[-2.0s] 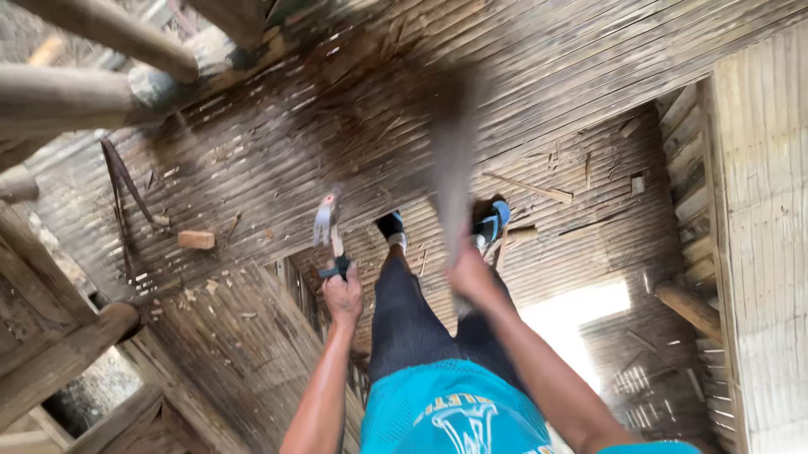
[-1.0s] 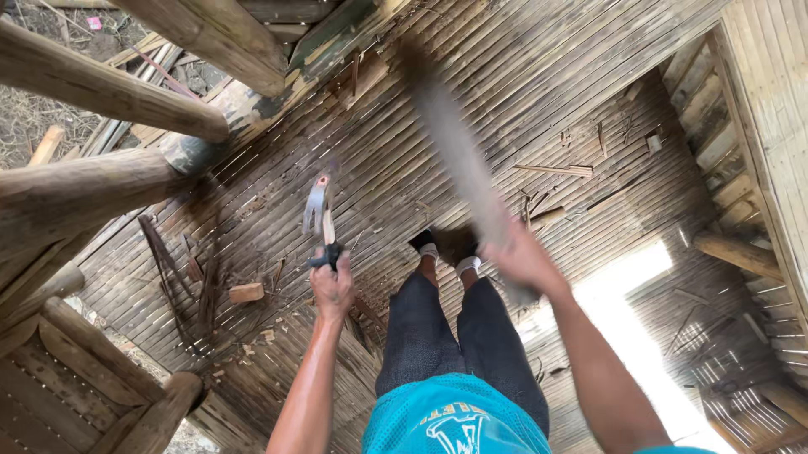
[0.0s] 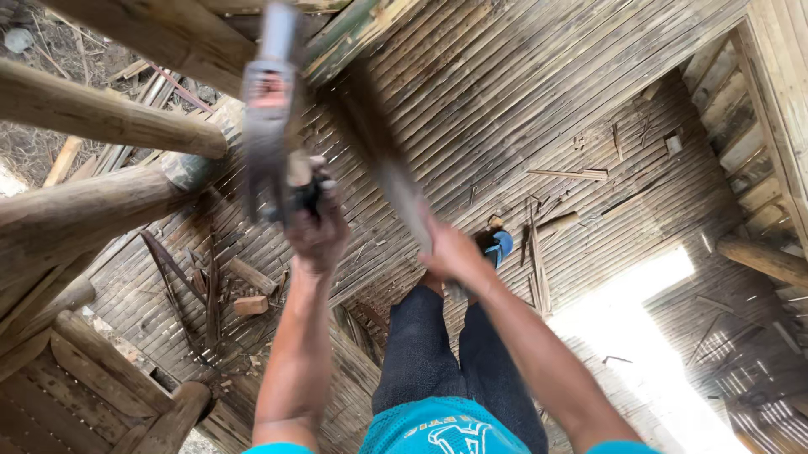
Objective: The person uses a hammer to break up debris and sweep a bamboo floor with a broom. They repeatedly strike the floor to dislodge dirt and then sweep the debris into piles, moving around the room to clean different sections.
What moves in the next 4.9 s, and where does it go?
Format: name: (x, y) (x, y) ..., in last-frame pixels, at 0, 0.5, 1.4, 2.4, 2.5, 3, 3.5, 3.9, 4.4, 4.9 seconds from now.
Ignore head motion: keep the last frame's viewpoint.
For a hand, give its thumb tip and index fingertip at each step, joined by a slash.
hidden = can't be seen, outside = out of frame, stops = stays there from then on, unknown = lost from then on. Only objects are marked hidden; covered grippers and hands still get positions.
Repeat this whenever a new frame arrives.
stick broom: (398, 183) (554, 217) (503, 177) (590, 185) (600, 205) (525, 270) (433, 357) (563, 291) (564, 181) (274, 303)
claw hammer with red label and tied black grip: (288, 145) (443, 96) (439, 196) (395, 322) (395, 332) (365, 379) outside (395, 218) (338, 262) (303, 351)
left hand: (325, 185)/(318, 175) (451, 125)/(442, 114) (447, 225)/(450, 220) (419, 353)/(414, 350) (420, 364)/(415, 360) (398, 399)/(395, 394) (368, 381)/(353, 361) (402, 245)/(403, 240) (345, 285)/(340, 289) (316, 367)/(319, 378)
right hand: (435, 252)/(429, 198) (530, 295)/(573, 253) (491, 256)/(516, 212) (573, 255)/(606, 210) (571, 271)/(600, 229) (525, 345)/(536, 305) (469, 439)/(472, 383) (528, 375)/(567, 339) (530, 244)/(575, 210) (320, 366)/(322, 311)

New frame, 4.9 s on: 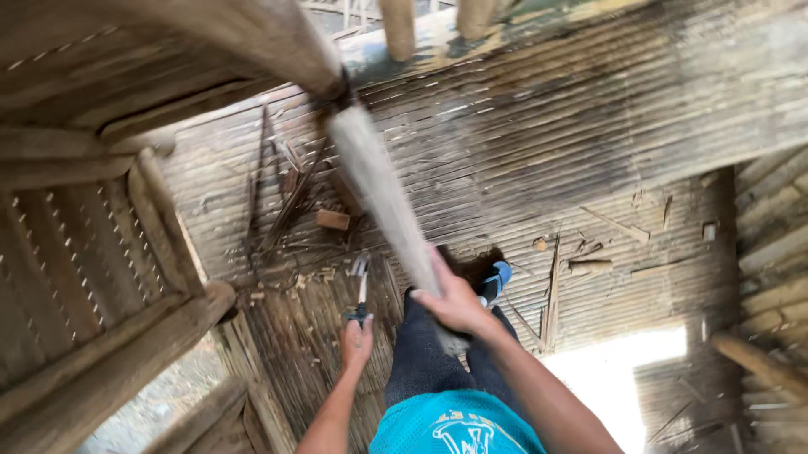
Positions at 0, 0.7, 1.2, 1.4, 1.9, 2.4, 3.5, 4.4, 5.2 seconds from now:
stick broom: (395, 221) (387, 261) (399, 401) outside outside outside outside outside outside
claw hammer with red label and tied black grip: (361, 290) (395, 381) outside outside outside outside outside outside outside
left hand: (372, 310)/(365, 323) (422, 388)/(425, 391) outside outside outside outside outside outside outside
right hand: (419, 296)/(435, 246) (442, 314)/(433, 263) (467, 391)/(436, 368) (469, 443)/(442, 422) outside outside outside outside outside

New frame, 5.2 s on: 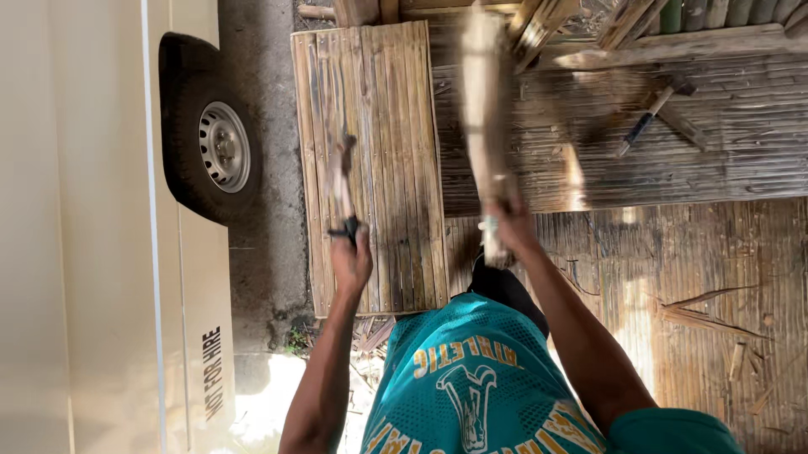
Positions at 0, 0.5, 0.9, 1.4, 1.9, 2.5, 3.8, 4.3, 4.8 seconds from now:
stick broom: (490, 136) (498, 195) (499, 244) (509, 249) (565, 304) (664, 241) (479, 170) (475, 155) (461, 151)
claw hammer with red label and tied black grip: (345, 195) (324, 65) (374, 117) (468, 190) (635, 140) (589, 155) (370, 251) (457, 267) (481, 248)
dark claw hammer with long taped handle: (651, 113) (651, 113) (651, 113) (651, 113) (632, 142) (628, 137) (378, 191) (376, 201) (376, 201)
left hand: (362, 228)/(362, 230) (353, 102)/(354, 100) (403, 152)/(402, 157) (485, 221)/(478, 222) (631, 157)/(624, 143) (590, 188)/(582, 178) (416, 263)/(406, 272) (494, 282)/(500, 292) (508, 263)/(513, 278)
right hand: (486, 201)/(504, 173) (500, 268)/(521, 232) (505, 299)/(518, 269) (537, 293)/(540, 262) (594, 358)/(591, 321) (642, 289)/(664, 274) (517, 192)/(511, 171) (504, 187)/(499, 174) (493, 176)/(489, 152)

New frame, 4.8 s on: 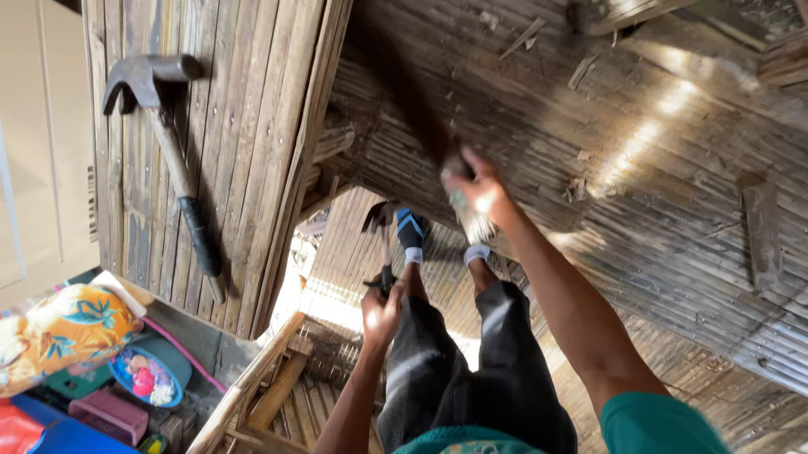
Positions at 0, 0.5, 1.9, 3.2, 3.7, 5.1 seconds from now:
stick broom: (417, 113) (463, 153) (461, 118) (465, 261) (549, 320) (329, 290)
claw hammer with red label and tied black grip: (385, 247) (385, 260) (402, 286) (333, 247) (425, 205) (293, 297)
left hand: (400, 284)/(397, 301) (402, 293)/(394, 306) (415, 311)/(405, 305) (345, 279)/(344, 281) (423, 227)/(417, 222) (300, 325)/(300, 322)
right hand: (437, 176)/(459, 135) (476, 221)/(488, 177) (441, 165)/(469, 133) (446, 321)/(452, 322) (476, 370)/(511, 367) (339, 338)/(362, 307)

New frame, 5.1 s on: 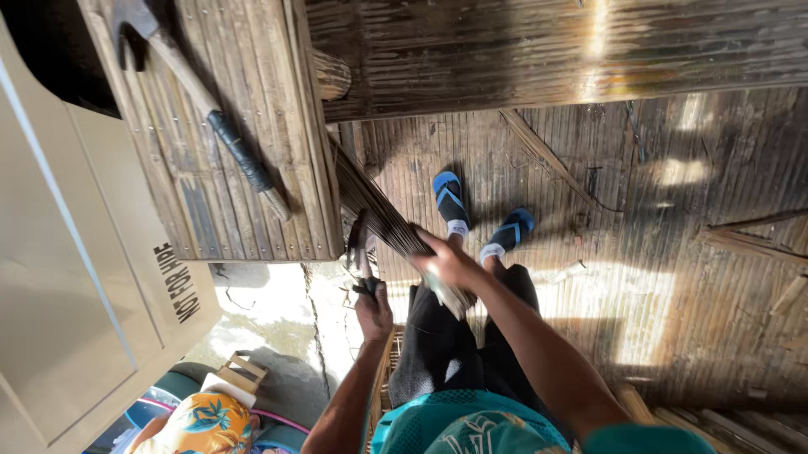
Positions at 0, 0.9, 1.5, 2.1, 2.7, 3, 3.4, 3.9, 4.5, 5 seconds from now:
stick broom: (391, 227) (408, 114) (391, 43) (402, 25) (681, 105) (607, 75) (544, 101) (561, 91) (376, 37) (367, 62)
claw hammer with red label and tied black grip: (364, 261) (395, 196) (397, 155) (377, 66) (343, 41) outside outside (436, 5) (333, 103) (336, 111)
left hand: (382, 282)/(381, 286) (413, 226)/(414, 228) (418, 183)/(421, 189) (404, 105)/(404, 124) outside outside (445, 29)/(441, 32) (455, 14)/(446, 13) (371, 119)/(370, 134) (372, 136)/(378, 159)
right hand: (421, 266)/(431, 234) (435, 187)/(455, 165) (398, 93)/(409, 59) (427, 73)/(437, 30) (598, 163)/(645, 160) (560, 175)/(601, 150) (522, 195)/(554, 170) (534, 182)/(565, 159) (421, 101)/(429, 78) (419, 127)/(423, 99)

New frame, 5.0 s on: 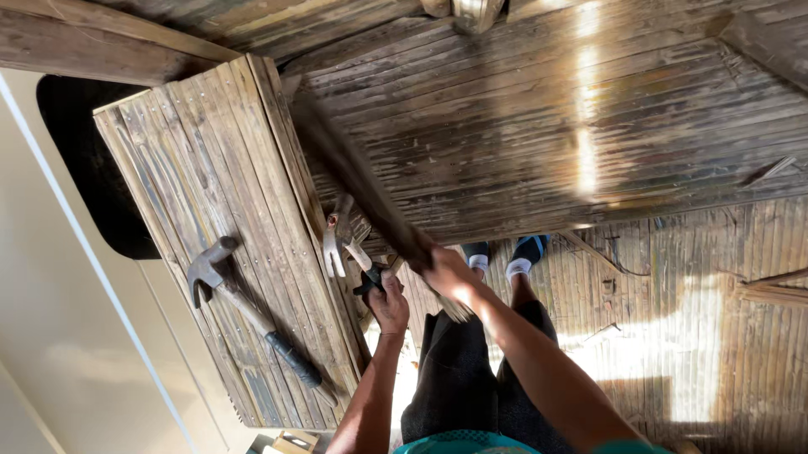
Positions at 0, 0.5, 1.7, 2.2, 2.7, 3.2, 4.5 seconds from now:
stick broom: (379, 208) (396, 177) (602, 216) (578, 246) (475, 184) (696, 159) (747, 175)
claw hammer with red label and tied black grip: (357, 252) (373, 252) (363, 247) (378, 214) (427, 188) (469, 209) (624, 84)
left hand: (391, 271)/(399, 288) (401, 274)/(406, 290) (397, 270)/(404, 286) (396, 242)/(396, 257) (449, 225)/(440, 236) (487, 239)/(477, 248) (626, 118)/(613, 124)
right hand: (432, 259)/(432, 229) (435, 227)/(441, 195) (568, 268)/(566, 264) (584, 313)/(589, 305) (519, 247)/(524, 231) (687, 232)/(709, 205) (698, 256)/(739, 241)

